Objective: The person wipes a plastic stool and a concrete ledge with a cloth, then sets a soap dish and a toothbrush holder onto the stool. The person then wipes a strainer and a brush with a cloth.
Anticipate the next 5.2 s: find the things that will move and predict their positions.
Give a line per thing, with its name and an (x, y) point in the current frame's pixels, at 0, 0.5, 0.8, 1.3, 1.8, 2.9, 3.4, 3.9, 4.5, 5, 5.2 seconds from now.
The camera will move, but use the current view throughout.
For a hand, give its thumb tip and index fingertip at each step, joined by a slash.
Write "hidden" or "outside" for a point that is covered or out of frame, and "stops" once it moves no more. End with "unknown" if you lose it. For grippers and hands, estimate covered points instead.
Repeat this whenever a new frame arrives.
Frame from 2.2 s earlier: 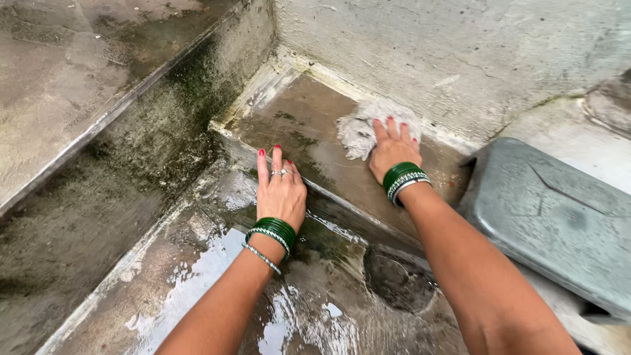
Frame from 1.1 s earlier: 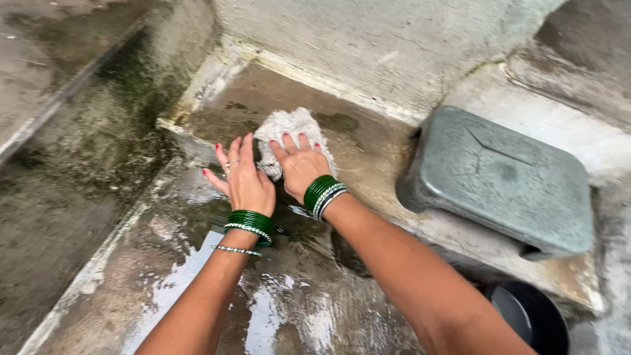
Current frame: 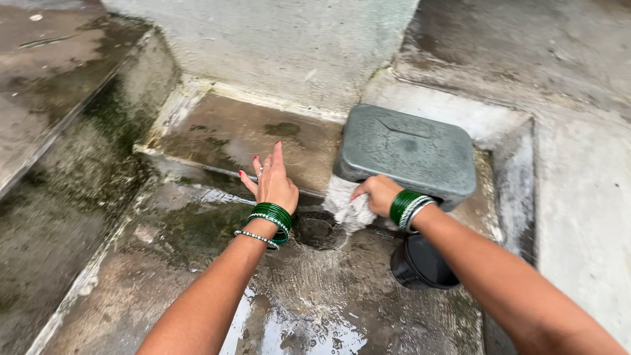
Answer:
off-white cleaning cloth: (349, 203) (447, 209) (478, 224) (463, 236) (446, 268) (441, 235) stops
left hand: (284, 182)/(276, 143) (359, 211)/(357, 170) (416, 228)/(410, 193) (416, 227)/(420, 206) (422, 218)/(434, 195) (371, 179)/(370, 139) (392, 159)/(390, 122) (430, 139)/(427, 99) outside outside unknown
right hand: (376, 196)/(350, 197) (464, 185)/(447, 188) (497, 199)/(477, 201) (481, 217)/(478, 202) (460, 253)/(440, 245) (416, 172)/(424, 144) (410, 161)/(419, 130) (453, 131)/(479, 105) outside unknown

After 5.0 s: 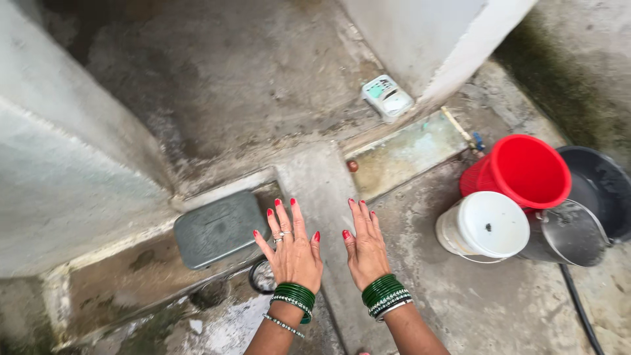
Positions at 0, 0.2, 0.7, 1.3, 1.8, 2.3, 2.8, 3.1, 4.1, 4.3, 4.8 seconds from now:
white two-compartment soap dish with soaps: (386, 98) (386, 98) (386, 98) (386, 98) (386, 98) (352, 131) (341, 149) (331, 187) (233, 282) (201, 280) (177, 261)
left hand: (314, 235)/(290, 200) (345, 226)/(322, 188) (357, 185)/(343, 147) (326, 127)/(319, 101) (333, 117)/(325, 105) (333, 124)/(324, 113) (323, 153)/(304, 141) (315, 203)/(290, 190) (214, 317)/(189, 308) (182, 316)/(163, 307) (162, 291)/(149, 282)
right hand: (348, 233)/(353, 199) (370, 222)/(377, 187) (385, 181)/(395, 154) (361, 135)/(369, 130) (363, 148)/(373, 147) (363, 144)/(370, 134) (369, 160)/(372, 144) (364, 199)/(365, 181) (267, 286)/(265, 258) (232, 282)/(230, 255) (201, 263)/(205, 242)

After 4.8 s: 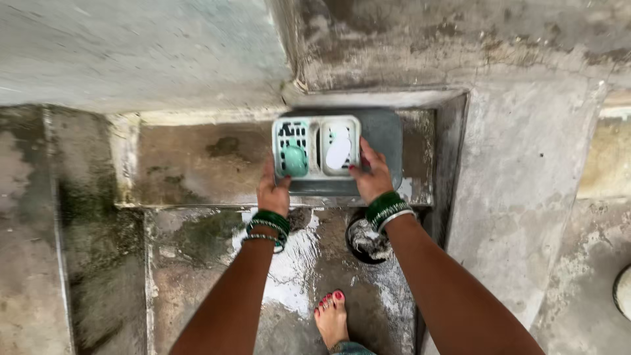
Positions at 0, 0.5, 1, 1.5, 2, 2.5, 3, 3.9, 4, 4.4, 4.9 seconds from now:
left hand: (286, 178)/(271, 155) (288, 175)/(274, 153) (300, 173)/(275, 149) (329, 209)/(298, 179) (345, 344)/(299, 322) outside outside outside outside outside outside
right hand: (350, 168)/(362, 137) (352, 167)/(362, 141) (354, 171)/(366, 143) (367, 214)/(376, 172) outside/(377, 318) outside outside outside outside outside outside

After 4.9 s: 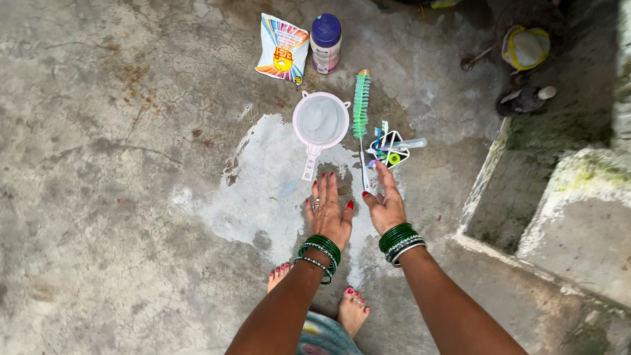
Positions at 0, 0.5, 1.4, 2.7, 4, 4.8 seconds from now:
toothbrush holder with toothbrushes: (389, 149) (389, 149) (358, 118) (415, 203) outside outside
left hand: (347, 209)/(331, 173) (334, 163)/(327, 127) (341, 125)/(332, 100) (389, 206)/(394, 178) outside outside
right hand: (366, 197)/(378, 160) (366, 148)/(389, 118) (339, 136)/(384, 112) (399, 221)/(454, 201) outside outside

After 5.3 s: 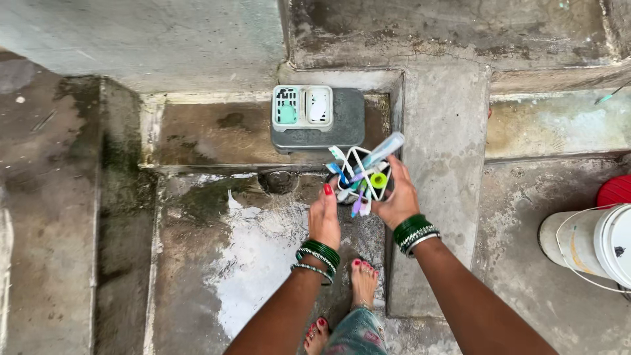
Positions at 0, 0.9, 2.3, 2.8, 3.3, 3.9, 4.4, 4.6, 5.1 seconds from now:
toothbrush holder with toothbrushes: (364, 176) (347, 96) (343, 96) (350, 99) (350, 99) hidden hidden hidden hidden
left hand: (328, 188)/(336, 180) (316, 103)/(327, 114) (311, 117)/(316, 131) (331, 156)/(323, 154) (297, 253)/(278, 235) outside outside outside outside
right hand: (370, 203)/(388, 151) (351, 120)/(360, 81) (348, 141)/(359, 115) (351, 174)/(353, 140) (325, 251)/(317, 215) outside outside outside outside

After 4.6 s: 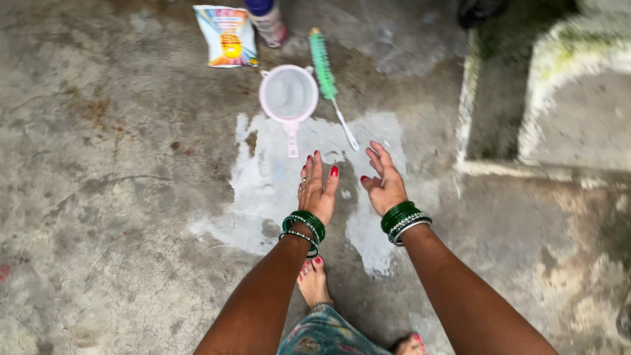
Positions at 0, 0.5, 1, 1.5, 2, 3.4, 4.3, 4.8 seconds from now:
pink plastic strainer: (289, 95) (289, 95) (289, 95) (272, 115) (280, 108) (564, 332) outside outside
green bottle brush: (325, 79) (325, 79) (325, 79) (310, 100) (319, 98) outside outside outside
left hand: (337, 169)/(315, 151) (299, 159)/(280, 146) (284, 152)/(262, 133) (276, 153)/(264, 138) (280, 145)/(267, 128) (498, 340)/(524, 332) outside (501, 298)/(524, 275)
right hand: (368, 185)/(371, 143) (321, 155)/(328, 120) (307, 138)/(314, 108) (311, 130)/(319, 115) (322, 128)/(327, 110) outside outside (524, 319)/(553, 299)

